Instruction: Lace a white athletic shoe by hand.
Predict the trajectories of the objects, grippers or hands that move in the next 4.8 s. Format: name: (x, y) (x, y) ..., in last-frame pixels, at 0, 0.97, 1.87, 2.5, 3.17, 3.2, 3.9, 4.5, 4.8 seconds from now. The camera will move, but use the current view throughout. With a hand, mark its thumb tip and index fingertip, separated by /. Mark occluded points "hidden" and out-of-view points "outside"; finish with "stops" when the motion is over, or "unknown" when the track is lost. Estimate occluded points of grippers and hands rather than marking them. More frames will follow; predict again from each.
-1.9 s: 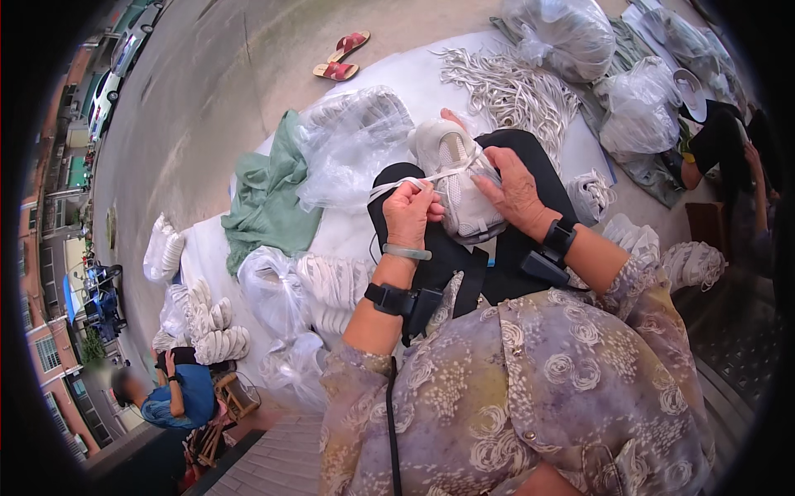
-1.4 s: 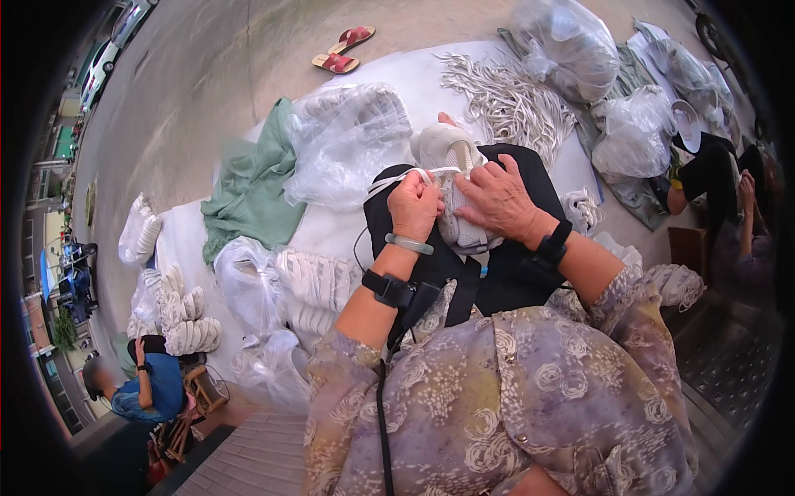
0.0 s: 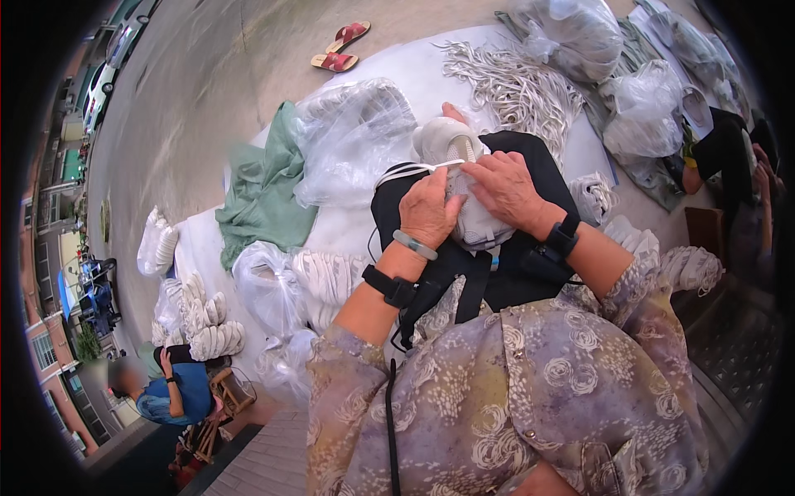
white athletic shoe: (462, 186) (473, 187) (471, 197) (478, 206) (476, 207) (475, 206) (467, 206) (473, 208) (472, 211)
white shoelace: (435, 167) (430, 174) (436, 168) (453, 170) (474, 197) (476, 200) (492, 204) (485, 201) (468, 185)
left hand: (462, 199)/(449, 172) (447, 198)/(444, 184) (451, 196)/(447, 185) (442, 189)/(452, 188) (442, 187)/(440, 186) (440, 188)/(438, 186) (439, 194)/(435, 170) (438, 193)/(430, 175) (452, 176)/(425, 143)
right hand: (478, 190)/(467, 169) (464, 199)/(464, 178) (466, 191)/(469, 171) (464, 185)/(463, 182) (499, 236)/(507, 236) (511, 240)/(521, 240) (609, 257)/(613, 276) (526, 222)/(528, 197) (474, 211)/(472, 160)

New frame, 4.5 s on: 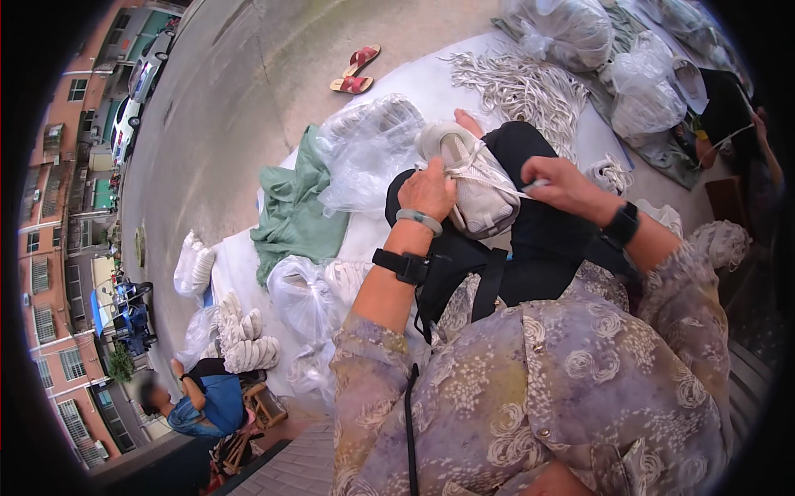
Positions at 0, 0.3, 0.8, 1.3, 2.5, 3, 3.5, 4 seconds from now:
white shoelace: (489, 182) (474, 171) (478, 169) (484, 171) (474, 167) (478, 171) (470, 170) (465, 172)
left hand: (448, 183)/(439, 168) (458, 165)/(429, 137) (480, 172)/(426, 137) (476, 180)/(438, 136) (277, 342)/(281, 345) (237, 232)/(250, 233) (468, 171)/(457, 155) (469, 182)/(454, 157)
right hand: (530, 196)/(530, 173) (482, 194)/(474, 147) (489, 175)/(487, 162) (500, 173)/(497, 168) (556, 160)/(552, 160) (525, 169)/(519, 170) (476, 173)/(472, 174) (475, 175)/(471, 178)

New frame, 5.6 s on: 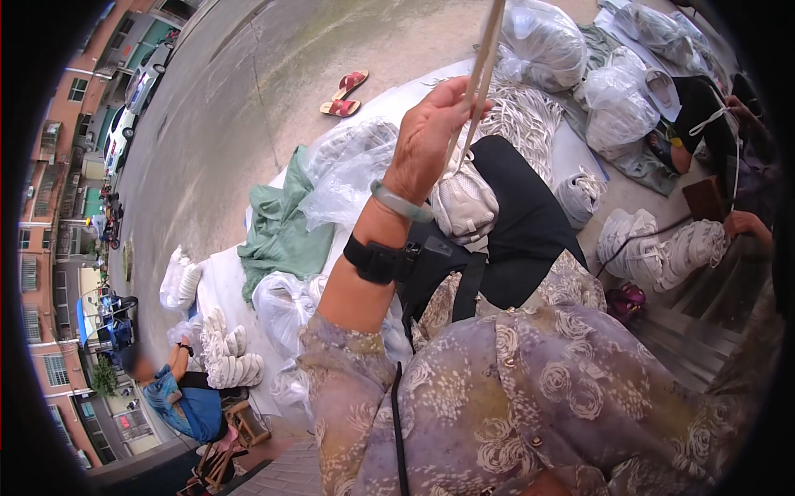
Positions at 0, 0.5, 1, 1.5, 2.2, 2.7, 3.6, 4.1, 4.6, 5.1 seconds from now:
white athletic shoe: (461, 193) (461, 193) (461, 193) (461, 193) (461, 193) (461, 193) (454, 180) stops
white shoelace: (470, 130) (518, 214) (509, 221) (514, 223) (505, 214) (508, 213) (527, 228) (523, 220) stops
left hand: (461, 107)/(473, 92) (502, 242)/(496, 250) (509, 247)/(503, 258) (509, 242)/(503, 256) (495, 219)/(493, 226) (505, 226)/(506, 231) (514, 229)/(513, 236) stops
right hand: outside outside (462, 166)/(467, 160) (479, 167)/(481, 166) (470, 164)/(480, 168) (463, 151)/(470, 157) (455, 164)/(451, 159) (455, 143)/(457, 145) (455, 164)/(451, 160) (460, 170)/(464, 168)

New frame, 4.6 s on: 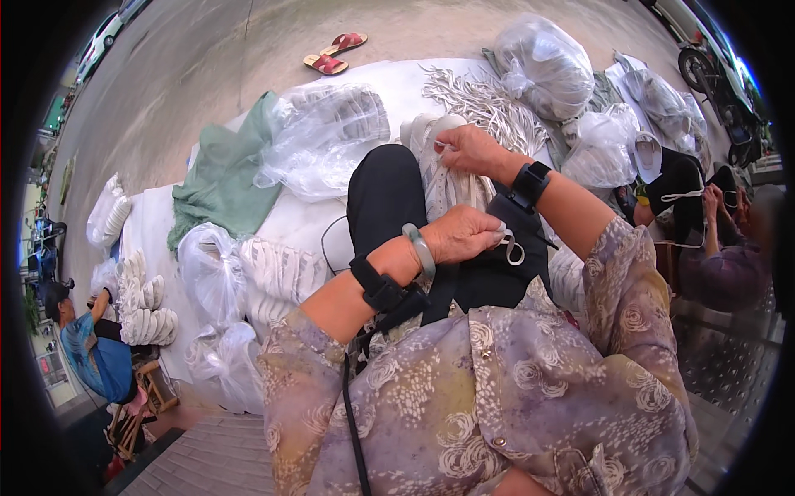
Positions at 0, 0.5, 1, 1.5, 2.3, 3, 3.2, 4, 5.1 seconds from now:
white shoelace: (507, 236) (505, 235) (490, 216) (493, 224) (505, 230) (458, 207) (456, 200) (456, 204) (473, 204)
left hand: (497, 237)/(489, 244) (498, 236)/(491, 241) (491, 230)/(487, 232) (493, 231)/(486, 234) (507, 231)/(502, 241) (517, 261)/(506, 269) (516, 242)/(513, 253) (526, 275)/(516, 273) (534, 291)/(543, 284)
right hand: (449, 157)/(444, 152) (452, 164)/(457, 164) (450, 157)/(454, 160) (452, 153)/(447, 144) (438, 154)/(443, 151) (441, 148)/(441, 134) (435, 149)/(436, 134) (452, 151)/(452, 139) (476, 206)/(467, 196)

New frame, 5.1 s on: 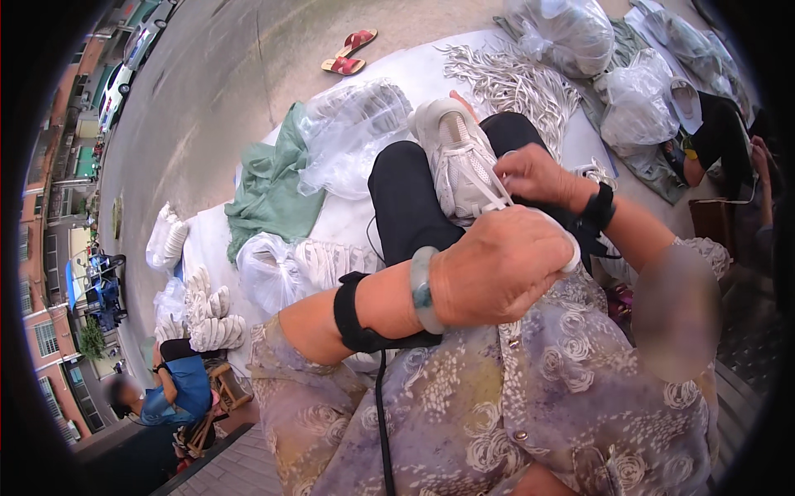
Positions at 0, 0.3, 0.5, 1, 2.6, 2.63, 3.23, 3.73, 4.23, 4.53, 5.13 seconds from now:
white shoelace: (487, 184) (495, 181) (499, 182) (469, 159) (469, 151) (469, 152) (459, 159) (462, 159) (467, 161) (471, 162) (468, 154)
left hand: (548, 274)/(555, 266) (553, 270)/(566, 261) (510, 263)/(518, 254) (342, 230)/(346, 224) (418, 184)/(418, 187) (410, 191)/(410, 195) (298, 310)/(297, 309) (218, 377)/(221, 380) (370, 290)/(367, 304) (447, 203)/(449, 215) (464, 169)/(464, 179)
right hand: (501, 183)/(491, 174) (466, 196)/(459, 182) (516, 200)/(514, 190) (619, 184)/(616, 176) (523, 171)/(518, 156) (525, 168)/(521, 155) (674, 159)/(675, 151) (554, 100)/(553, 97) (610, 206)/(610, 215) (512, 181)/(516, 193) (497, 124)/(491, 120)

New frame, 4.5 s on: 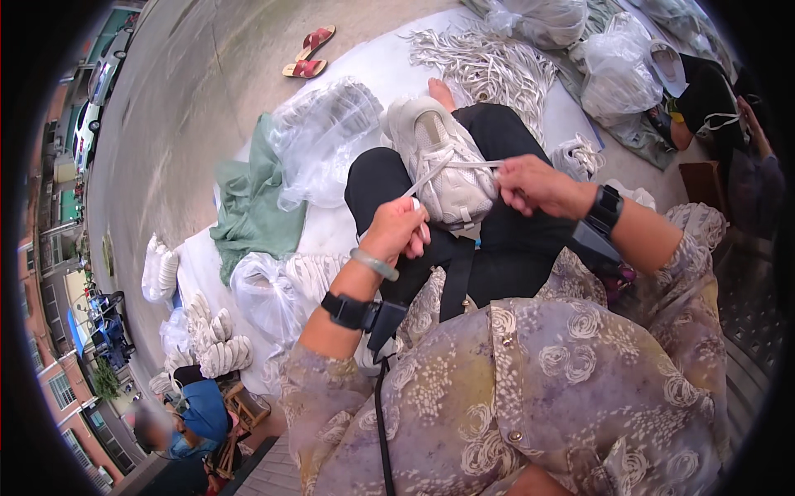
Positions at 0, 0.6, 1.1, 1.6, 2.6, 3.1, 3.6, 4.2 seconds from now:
white shoelace: (447, 162) (443, 155) (437, 158) (439, 157) (438, 157) (427, 156) stops
left hand: (428, 210)/(431, 222) (440, 172)/(442, 183) (462, 181)/(458, 180) (463, 181)/(459, 180) (463, 180)/(458, 177) (395, 159)/(396, 162) (409, 156)/(406, 157) (412, 156)/(409, 160)
right hand: (493, 177)/(498, 189) (470, 119)/(464, 114) (470, 130)/(469, 126) (468, 135)/(467, 130) (465, 140)/(465, 132) (460, 144)/(467, 132) (467, 140)/(472, 132) (468, 141)/(473, 130)

